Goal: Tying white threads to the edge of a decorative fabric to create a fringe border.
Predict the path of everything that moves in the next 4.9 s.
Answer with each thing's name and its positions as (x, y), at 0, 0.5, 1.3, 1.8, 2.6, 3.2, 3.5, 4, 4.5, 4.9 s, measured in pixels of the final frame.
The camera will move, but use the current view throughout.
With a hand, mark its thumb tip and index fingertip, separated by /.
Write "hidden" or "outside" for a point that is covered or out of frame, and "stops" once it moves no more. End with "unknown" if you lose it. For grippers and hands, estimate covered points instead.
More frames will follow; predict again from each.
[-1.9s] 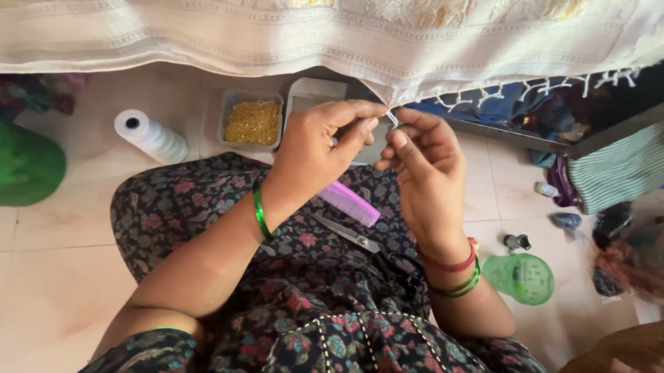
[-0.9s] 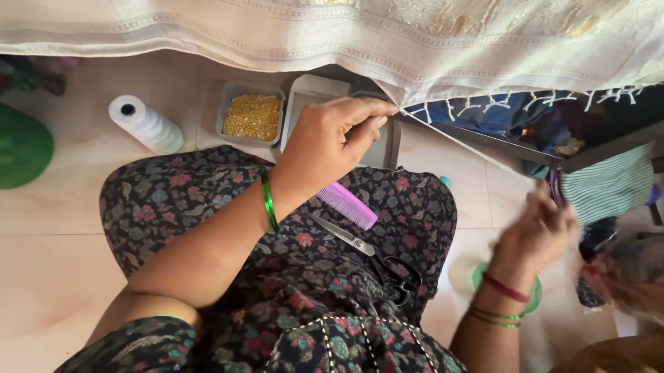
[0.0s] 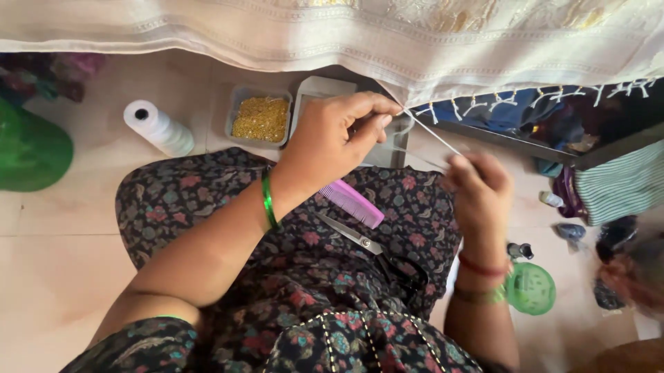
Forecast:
white thread strand: (431, 133) (508, 182) (437, 158) (409, 128) (409, 127) (396, 150) (429, 177) (395, 153) (428, 181) (398, 137)
cream embroidered fabric: (358, 37) (389, 45) (367, 33) (334, 31) (326, 37) (340, 40) (334, 46) (369, 55) (384, 56) (360, 32)
left hand: (385, 122)/(398, 107) (404, 124)/(410, 115) (395, 130)/(400, 122) (399, 136)/(405, 126) (397, 134)/(405, 125) (392, 130)/(400, 122) (389, 130)/(400, 126) (394, 126)/(402, 118) (402, 125)/(409, 119) (401, 119)/(406, 112)
right hand: (459, 161)/(454, 162) (607, 254)/(599, 253) (591, 232)/(595, 232) (431, 141)/(415, 132) (432, 127)/(417, 121) (394, 201)/(390, 203) (477, 261)/(480, 265) (390, 202)/(399, 171) (490, 276)/(495, 272) (391, 176)/(393, 156)

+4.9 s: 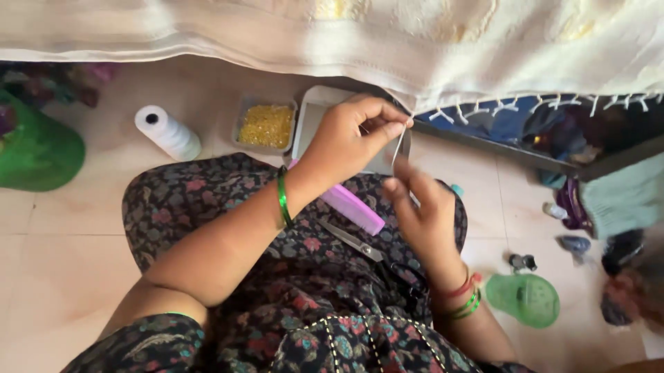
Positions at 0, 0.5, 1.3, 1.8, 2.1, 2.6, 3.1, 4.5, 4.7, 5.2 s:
white thread strand: (398, 145) (402, 171) (388, 196) (401, 193) (417, 204) (413, 206) (404, 195) (410, 195) (401, 187) (413, 202)
cream embroidered fabric: (358, 41) (352, 48) (359, 27) stops
left hand: (402, 127)/(406, 121) (405, 122)/(417, 123) (391, 148)/(396, 151) (403, 153)/(411, 137) (396, 142)/(395, 130) (402, 141)/(401, 132) (409, 162)/(411, 152) (407, 155)/(407, 154) (414, 160)/(418, 153) (401, 146)/(406, 129)
right hand: (392, 183)/(393, 163) (418, 206)/(405, 188) (411, 146)/(410, 141) (426, 155)/(422, 147) (422, 138)/(409, 128) (430, 114)/(428, 101) (431, 154)/(432, 152) (433, 164)/(434, 163) (422, 168)/(423, 166) (433, 127)/(427, 128)

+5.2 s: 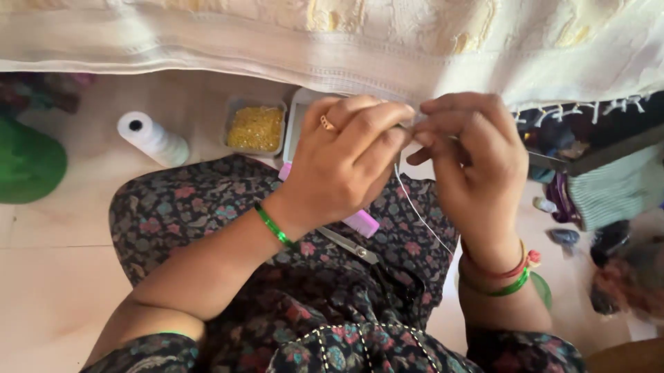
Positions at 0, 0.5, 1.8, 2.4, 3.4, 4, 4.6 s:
white thread strand: (411, 203) (415, 211) (423, 149) (411, 156) (427, 196) (415, 190) (385, 187)
black-handled scissors: (369, 257) (369, 257) (369, 257) (369, 257) (372, 259) (425, 270) (421, 217)
cream embroidered fabric: (353, 48) (353, 48) (353, 48) (353, 48) (356, 60) (345, 62) (338, 49)
left hand: (398, 146)/(402, 129) (410, 152)/(414, 139) (413, 156)/(408, 151) (403, 141)/(396, 144) (404, 128)/(404, 141) (402, 128)/(400, 135) (370, 124)/(369, 127)
right hand: (430, 126)/(424, 127) (436, 132)/(443, 122) (430, 157)/(431, 152) (453, 146)/(448, 148) (394, 292)/(390, 270) (420, 308)/(426, 292) (408, 258)/(424, 249)

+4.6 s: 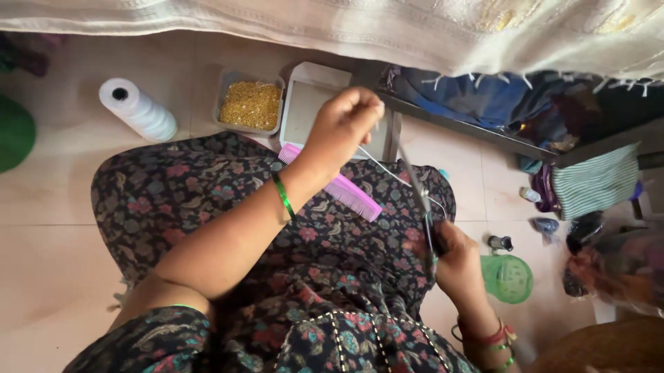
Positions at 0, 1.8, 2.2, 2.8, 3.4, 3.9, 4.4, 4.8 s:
white thread strand: (392, 174) (287, 204) (368, 162) (406, 185) (377, 178) (275, 187) stops
black-handled scissors: (423, 205) (392, 242) stops
pink plastic comb: (335, 185) (335, 185) (344, 174) (348, 218) (347, 210) stops
right hand: (408, 245)/(424, 237) (467, 171)/(469, 170) (483, 169)/(490, 171) (477, 163)/(477, 164) (540, 180)/(542, 184) (431, 174)/(431, 176) (429, 177)/(429, 177) (437, 177)/(438, 178)

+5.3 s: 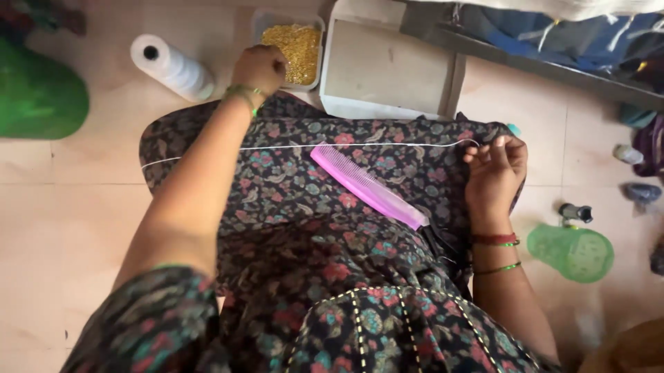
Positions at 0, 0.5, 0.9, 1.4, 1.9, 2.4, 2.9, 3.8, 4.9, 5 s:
white thread strand: (306, 146) (307, 147) (314, 143) (319, 146) (329, 160) (334, 153) (338, 141) (339, 145) (270, 162) (266, 164)
left hand: (284, 69)/(284, 67) (280, 54)/(276, 51) (300, 56)/(290, 51) (347, 80)/(352, 79) (344, 98)/(344, 100) (335, 91)/(336, 91) (340, 84)/(342, 84) (352, 83)/(348, 75) (413, 132)/(423, 80) (412, 136)/(422, 83)
right hand: (502, 139)/(502, 140) (505, 139)/(506, 139) (505, 138)/(505, 139) (503, 141)/(503, 141) (494, 145)/(493, 145) (486, 142)/(484, 140) (487, 140)/(485, 138) (488, 138)/(485, 137) (438, 156)/(449, 151) (437, 160)/(446, 154)

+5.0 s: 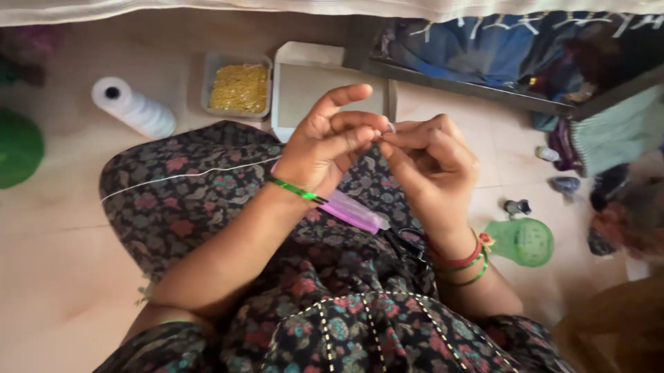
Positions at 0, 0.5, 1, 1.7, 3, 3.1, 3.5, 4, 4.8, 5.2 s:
white thread strand: (239, 167) (234, 169) (243, 166) (372, 102) (418, 75) (434, 80) (402, 75) (398, 67) (457, 109) (450, 112)
cream embroidered fabric: (348, 7) (348, 7) (348, 7) outside outside outside outside stops
left hand: (364, 131)/(366, 89) (364, 133)/(365, 94) (379, 147)/(389, 103) (404, 42)/(404, 50) (412, 70)/(411, 72) (410, 66)/(407, 70) (394, 104)/(392, 103) (390, 91)/(390, 92) (425, 66)/(428, 65) (433, 61)/(436, 60)
right hand: (387, 147)/(392, 140) (384, 144)/(389, 138) (381, 158)/(390, 124) (509, 63)/(514, 51) (433, 68)/(443, 60) (464, 82)/(471, 78) (493, 191)/(494, 185) (434, 64)/(428, 53) (500, 199)/(498, 201) (493, 213)/(492, 214)

